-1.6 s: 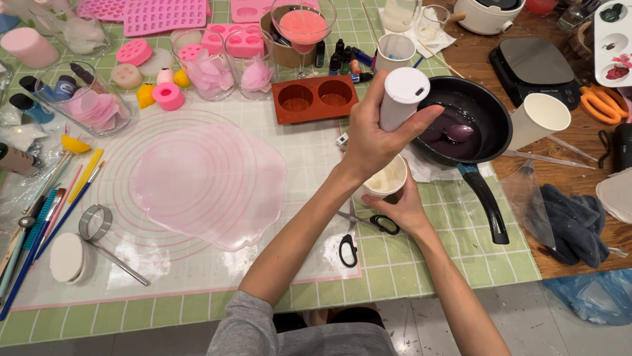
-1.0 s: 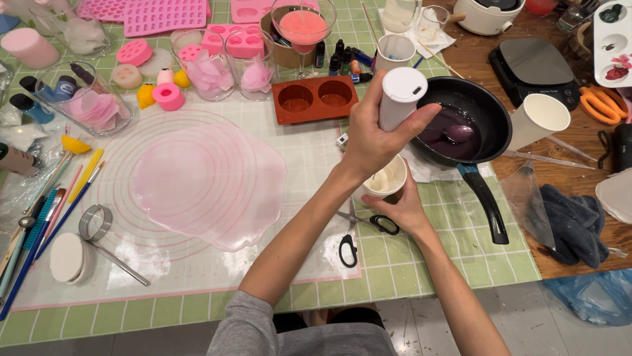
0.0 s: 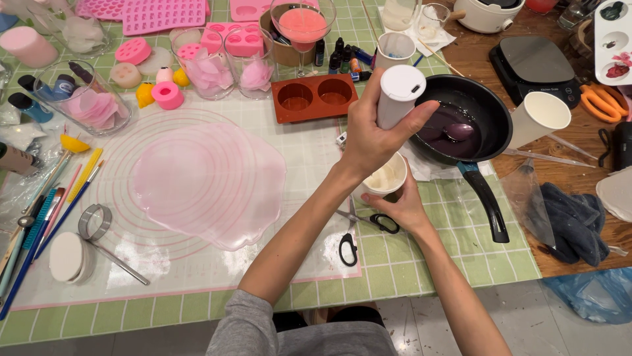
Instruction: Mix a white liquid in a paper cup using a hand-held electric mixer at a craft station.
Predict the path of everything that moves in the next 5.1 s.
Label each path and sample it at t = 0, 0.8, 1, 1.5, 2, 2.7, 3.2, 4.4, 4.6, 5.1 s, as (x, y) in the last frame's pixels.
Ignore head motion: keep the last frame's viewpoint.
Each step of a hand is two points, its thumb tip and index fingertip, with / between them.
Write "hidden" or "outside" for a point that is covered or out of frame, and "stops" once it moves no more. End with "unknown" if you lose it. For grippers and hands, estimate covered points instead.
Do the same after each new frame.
white hand-held electric mixer: (399, 97) (396, 96) (396, 97) (397, 97) (396, 96) (390, 91) stops
left hand: (432, 111)/(412, 84) (429, 110)/(409, 79) (429, 110)/(409, 81) (429, 111)/(410, 82) (428, 109)/(409, 81) (421, 102)/(401, 72) (420, 101)/(401, 77) stops

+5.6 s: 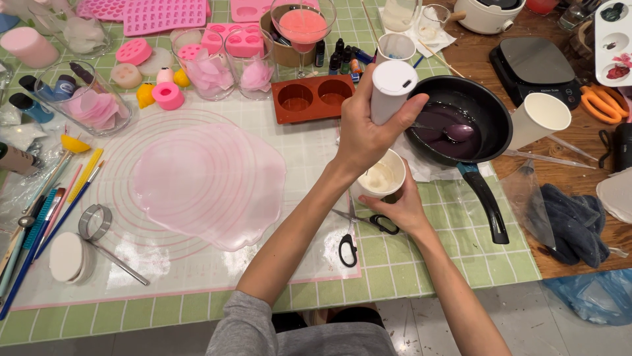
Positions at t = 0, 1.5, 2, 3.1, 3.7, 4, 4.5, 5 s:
white hand-held electric mixer: (391, 92) (408, 103) (409, 102) (403, 97) (399, 96) stops
left hand: (421, 102)/(403, 73) (438, 119)/(419, 96) (437, 119)/(421, 95) (431, 110)/(416, 85) (428, 108)/(412, 81) stops

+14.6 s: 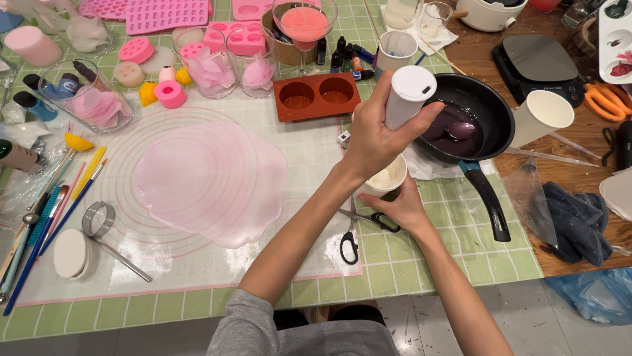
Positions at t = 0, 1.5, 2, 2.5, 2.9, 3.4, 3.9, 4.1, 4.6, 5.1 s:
left hand: (436, 112)/(419, 86) (436, 114)/(418, 90) (436, 114)/(417, 91) (439, 118)/(417, 92) (443, 123)/(418, 95) (439, 119)/(418, 92) (438, 118)/(418, 94) (439, 118)/(419, 94) stops

